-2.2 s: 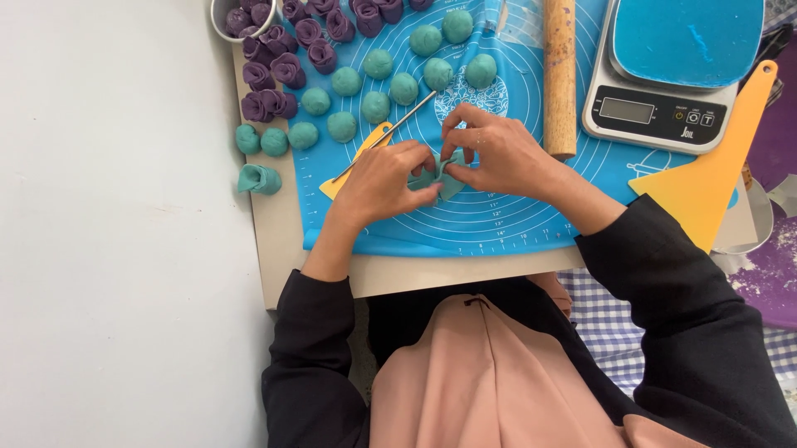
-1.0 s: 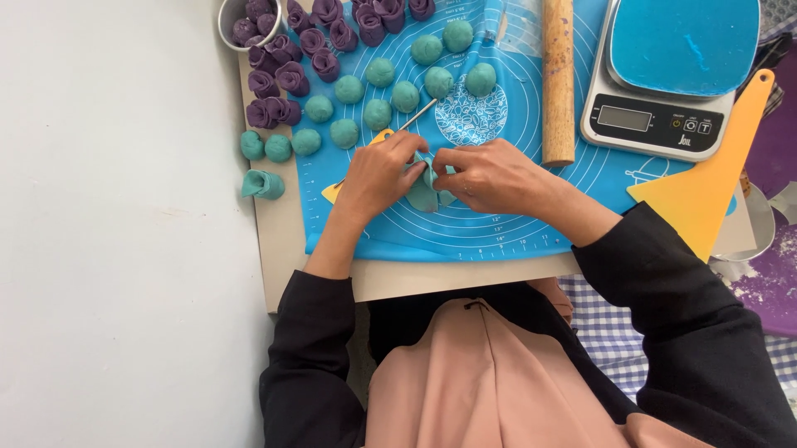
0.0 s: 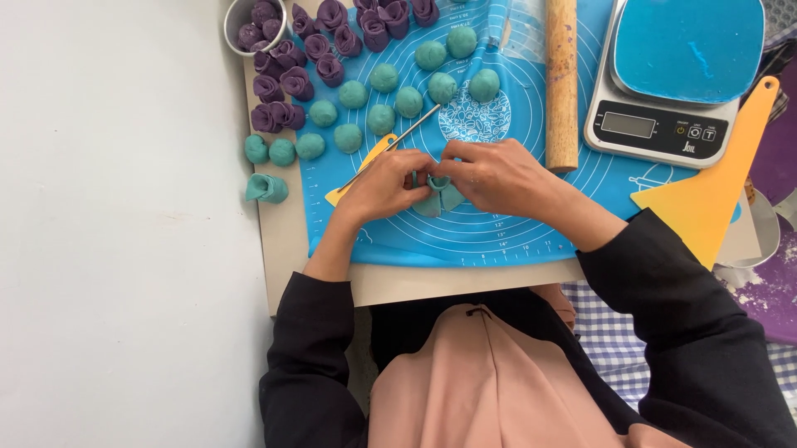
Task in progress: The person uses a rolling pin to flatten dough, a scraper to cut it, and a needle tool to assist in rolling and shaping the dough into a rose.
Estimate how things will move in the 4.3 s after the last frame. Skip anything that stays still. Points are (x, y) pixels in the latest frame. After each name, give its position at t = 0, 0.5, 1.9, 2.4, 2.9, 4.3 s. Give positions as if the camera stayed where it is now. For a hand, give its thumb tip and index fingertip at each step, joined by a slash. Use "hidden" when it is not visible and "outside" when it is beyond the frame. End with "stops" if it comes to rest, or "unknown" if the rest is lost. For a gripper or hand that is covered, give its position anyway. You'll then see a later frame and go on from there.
left hand: (429, 190)/(440, 175) (438, 190)/(444, 173) (429, 181)/(435, 172) (423, 178)/(426, 170) (434, 190)/(431, 188) (421, 165)/(415, 161)
right hand: (455, 172)/(442, 175) (442, 180)/(436, 177) (445, 193)/(437, 163) (449, 180)/(438, 164) (448, 177)/(440, 167) (445, 175)/(437, 167)

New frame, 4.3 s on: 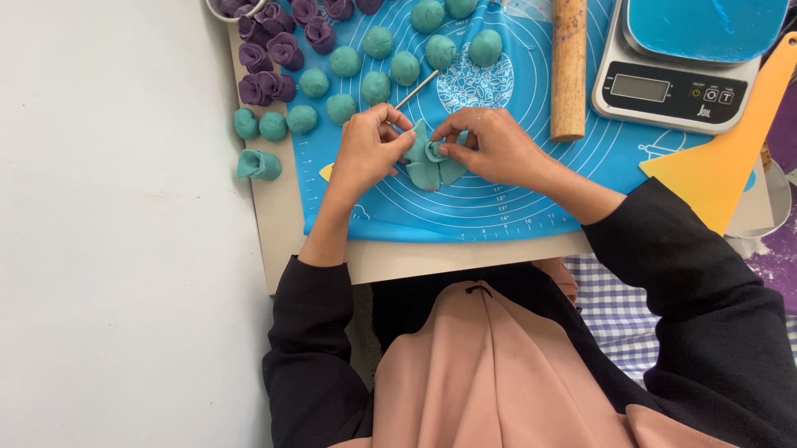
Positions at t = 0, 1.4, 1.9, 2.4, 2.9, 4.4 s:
thin metal needle tool: (395, 108) (395, 108) (390, 116) (397, 85) (365, 126) (362, 132)
left hand: (418, 135)/(412, 131) (412, 138)/(415, 124) (349, 153)/(343, 143) (367, 137)/(360, 140) (409, 153)/(415, 149) (411, 155)/(415, 152)
right hand: (443, 145)/(435, 137) (433, 195)/(422, 184) (431, 164)/(431, 132) (438, 159)/(438, 141) (437, 154)/(436, 142) (439, 169)/(427, 157)

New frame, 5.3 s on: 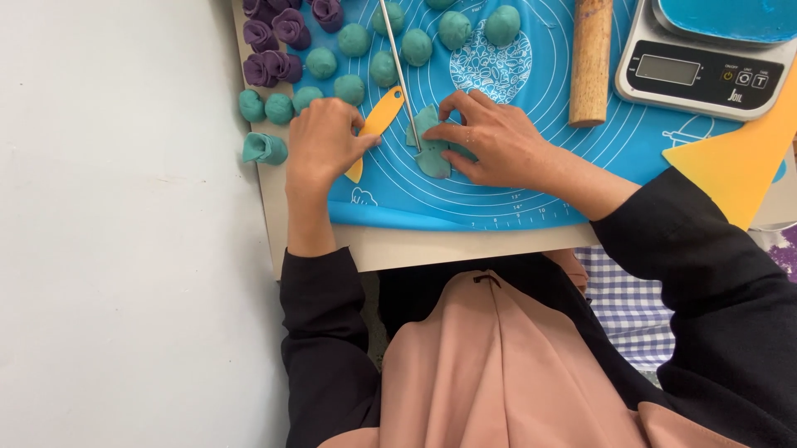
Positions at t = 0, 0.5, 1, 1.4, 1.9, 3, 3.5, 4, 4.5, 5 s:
thin metal needle tool: (400, 75) (400, 75) (400, 75) (400, 75) (400, 75) (400, 75) (400, 75) (400, 75) (400, 77) (423, 107)
small yellow scraper: (370, 132) (363, 131) (400, 132) (408, 136) (412, 140) hidden (338, 154) (362, 124) (358, 118) (358, 118)
left hand: (371, 134)/(360, 127) (366, 148)/(360, 125) (413, 138)/(412, 136) (419, 145)/(421, 146) (421, 145)/(413, 155) (404, 121)/(418, 104) (425, 129)/(419, 126) (373, 135)/(351, 133) (408, 118)/(389, 122) (386, 160)/(393, 151)
right hand: (447, 153)/(433, 139) (451, 153)/(428, 133) (450, 152)/(421, 121) (449, 154)/(421, 121) (434, 170)/(422, 128) (451, 148)/(436, 104) (447, 131)/(436, 95) (448, 126)/(434, 100) (446, 127)/(434, 109) (451, 110)/(442, 98)

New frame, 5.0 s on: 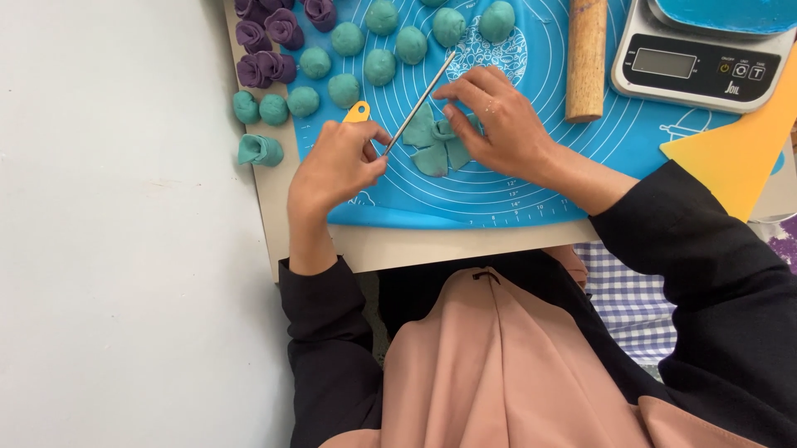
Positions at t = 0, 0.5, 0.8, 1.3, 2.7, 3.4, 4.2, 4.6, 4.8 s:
thin metal needle tool: (418, 106) (436, 122) (438, 118) (437, 114) (424, 103) (416, 98) (429, 105) (430, 119) (432, 121)
left hand: (383, 160)/(390, 151) (386, 162)/(395, 156) (396, 155)/(397, 149) (407, 145)/(410, 138) (406, 145)/(402, 140) (392, 134)/(399, 116) (389, 131)/(387, 132) (409, 154)/(403, 154) (408, 156)/(402, 157)
right hand: (447, 108)/(438, 97) (446, 107)/(456, 115) (447, 106)/(457, 119) (448, 112)/(447, 118) (452, 101)/(438, 94) (430, 98)/(422, 78) (471, 79)/(440, 56) (463, 102)/(435, 102) (462, 98)/(443, 104)

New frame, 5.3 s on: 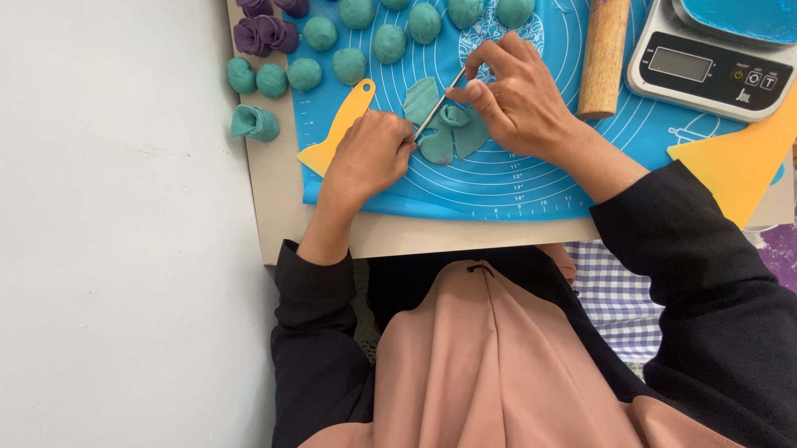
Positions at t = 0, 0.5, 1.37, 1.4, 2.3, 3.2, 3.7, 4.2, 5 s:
teal dough piece with petals: (446, 123) (446, 123) (437, 123) (436, 123) (426, 131) (441, 119) (443, 121) (444, 125) (450, 127)
thin metal needle tool: (440, 102) (426, 101) (407, 108) (407, 108) (358, 124) (355, 106) stops
left hand: (410, 143)/(400, 154) (416, 133)/(405, 145) (404, 141)/(404, 135) (403, 139)/(408, 129) (387, 124)/(371, 126) (415, 103)/(392, 110) (420, 100)/(424, 92) (446, 93)/(456, 84) (447, 123)/(463, 74)
right hand: (471, 89)/(445, 89) (444, 98)/(429, 86) (427, 95)/(415, 92) (425, 96)/(415, 92) (394, 119)/(383, 98) (450, 109)/(459, 109) (452, 115)/(459, 108) (448, 136)/(455, 93) (458, 116)/(454, 74)

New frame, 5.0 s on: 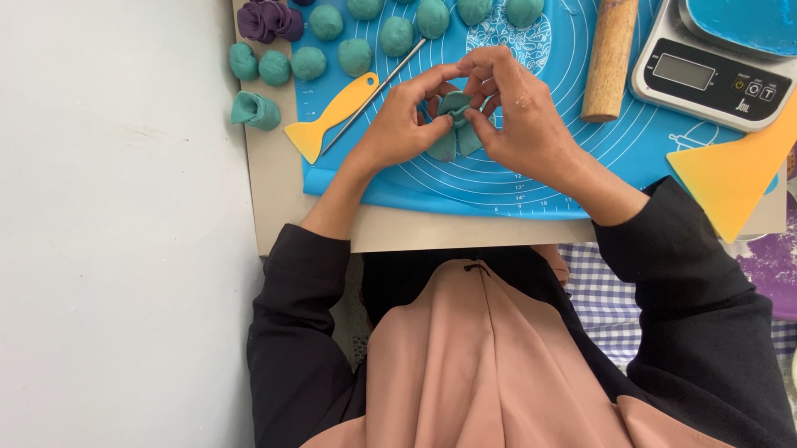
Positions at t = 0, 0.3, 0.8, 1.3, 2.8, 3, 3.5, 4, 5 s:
left hand: (452, 119)/(470, 70) (452, 108)/(473, 65) (455, 106)/(451, 75) (450, 112)/(460, 99) (446, 105)/(460, 93) (446, 111)/(453, 76) (445, 109)/(451, 88) (444, 109)/(439, 114) (441, 126)/(433, 132)
right hand: (464, 112)/(463, 69) (469, 104)/(472, 58) (464, 129)/(465, 75) (461, 120)/(469, 73) (458, 122)/(460, 105) (458, 122)/(461, 113) (461, 120)/(464, 114) (461, 114)/(468, 112) (459, 114)/(464, 105)

